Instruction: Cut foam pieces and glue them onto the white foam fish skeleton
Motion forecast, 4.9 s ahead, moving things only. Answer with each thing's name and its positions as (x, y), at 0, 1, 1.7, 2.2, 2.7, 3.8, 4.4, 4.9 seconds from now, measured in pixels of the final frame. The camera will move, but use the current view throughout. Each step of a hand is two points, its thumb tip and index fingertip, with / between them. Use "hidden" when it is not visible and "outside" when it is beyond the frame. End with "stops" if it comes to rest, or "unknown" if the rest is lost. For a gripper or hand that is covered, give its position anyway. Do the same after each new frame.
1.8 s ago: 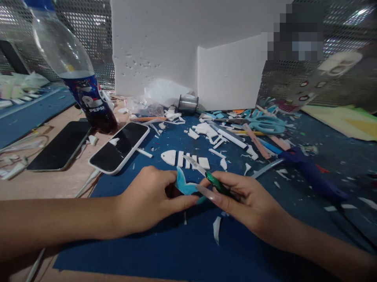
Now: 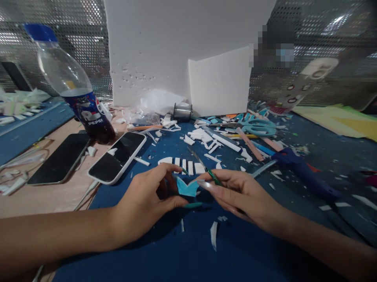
blue and white foam fish tail: (187, 187) (192, 204) (164, 167) (176, 160) (175, 161) (169, 172) (174, 160) (180, 174)
green craft knife: (210, 172) hidden (229, 145) stops
left hand: (186, 197)/(181, 175) (189, 210)/(192, 199) (176, 185)/(176, 163) (183, 176)/(186, 157) (182, 177)/(184, 157) (174, 177)/(179, 168) (173, 164)/(179, 171) (178, 179)/(187, 153)
right hand: (203, 183)/(193, 184) (237, 144)/(237, 129) (215, 182)/(207, 154) (212, 177)/(205, 157) (212, 179)/(206, 157) (232, 143)/(224, 159) (239, 139)/(233, 144) (258, 154)/(262, 160)

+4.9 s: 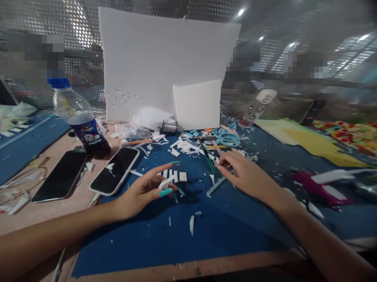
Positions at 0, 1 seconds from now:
blue and white foam fish tail: (166, 183) (166, 193)
left hand: (164, 187)/(171, 167) (166, 195)/(168, 186)
right hand: (219, 165)/(221, 169) (252, 175)/(256, 169)

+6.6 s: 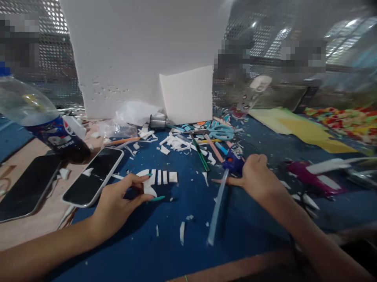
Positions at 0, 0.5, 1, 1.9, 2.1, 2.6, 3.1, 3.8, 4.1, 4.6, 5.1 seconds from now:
blue and white foam fish tail: (149, 186) (155, 192) (161, 203) (187, 171) (189, 166) (185, 169) stops
left hand: (150, 192)/(144, 185) (158, 203)/(153, 186) (164, 215)/(158, 195) (186, 177)/(176, 154) (176, 179)/(168, 149) (163, 192)/(165, 162) (159, 188)/(161, 162) (158, 187)/(161, 162) (158, 187)/(160, 163) (160, 187)/(162, 163) (168, 186)/(170, 163)

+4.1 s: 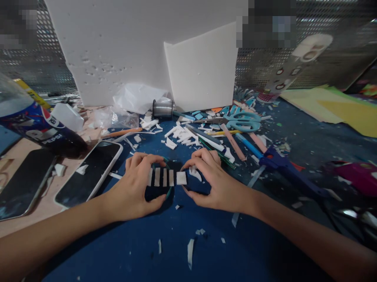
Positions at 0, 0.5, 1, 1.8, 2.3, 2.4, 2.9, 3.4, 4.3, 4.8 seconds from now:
white foam fish skeleton: (164, 177) (164, 177) (165, 178) (164, 178) (167, 171) stops
left hand: (161, 192)/(163, 163) (163, 192)/(165, 163) (173, 191)/(176, 164) (172, 186)/(173, 163) (171, 175)/(175, 160) (171, 173)/(175, 159) (170, 173)/(176, 158) stops
right hand: (188, 189)/(184, 171) (200, 187)/(196, 172) (199, 183)/(197, 179) (196, 165)/(207, 181) (197, 163)/(209, 178) (197, 162)/(209, 178) (198, 162)/(212, 176) (199, 163)/(213, 177) (200, 165)/(210, 177) (199, 166)/(201, 173)

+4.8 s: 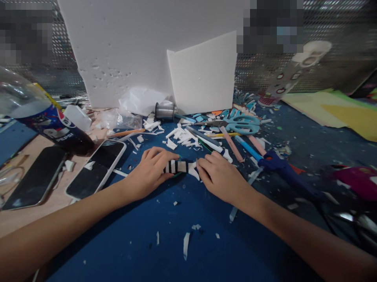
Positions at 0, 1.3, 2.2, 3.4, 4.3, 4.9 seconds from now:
left hand: (171, 172)/(178, 160) (170, 171)/(182, 165) (170, 170)/(179, 161) (171, 173)/(177, 158) (150, 184)/(145, 159) (149, 166)/(147, 150)
right hand: (198, 166)/(200, 172) (200, 165)/(205, 177) (200, 166)/(206, 176) (196, 176)/(196, 164) (195, 176)/(193, 159) (205, 173)/(203, 158)

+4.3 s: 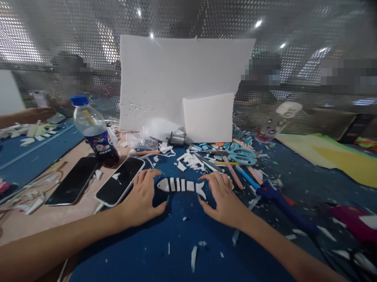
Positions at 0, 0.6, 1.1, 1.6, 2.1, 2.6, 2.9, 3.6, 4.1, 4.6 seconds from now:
gray spool of clear line: (178, 138) (178, 138) (179, 137) (180, 137) (177, 140) (177, 142) (174, 143) (178, 142) (177, 147) (177, 147)
left hand: (163, 198)/(162, 176) (165, 182)/(164, 169) unknown
right hand: (201, 197)/(200, 181) (210, 192)/(208, 180) (216, 139)/(216, 135) (183, 137)/(183, 130) (179, 143)/(179, 136) (179, 144)/(180, 136) (179, 145)/(180, 138) (174, 140)/(176, 128) (177, 132)/(174, 131) (188, 125)/(182, 123)

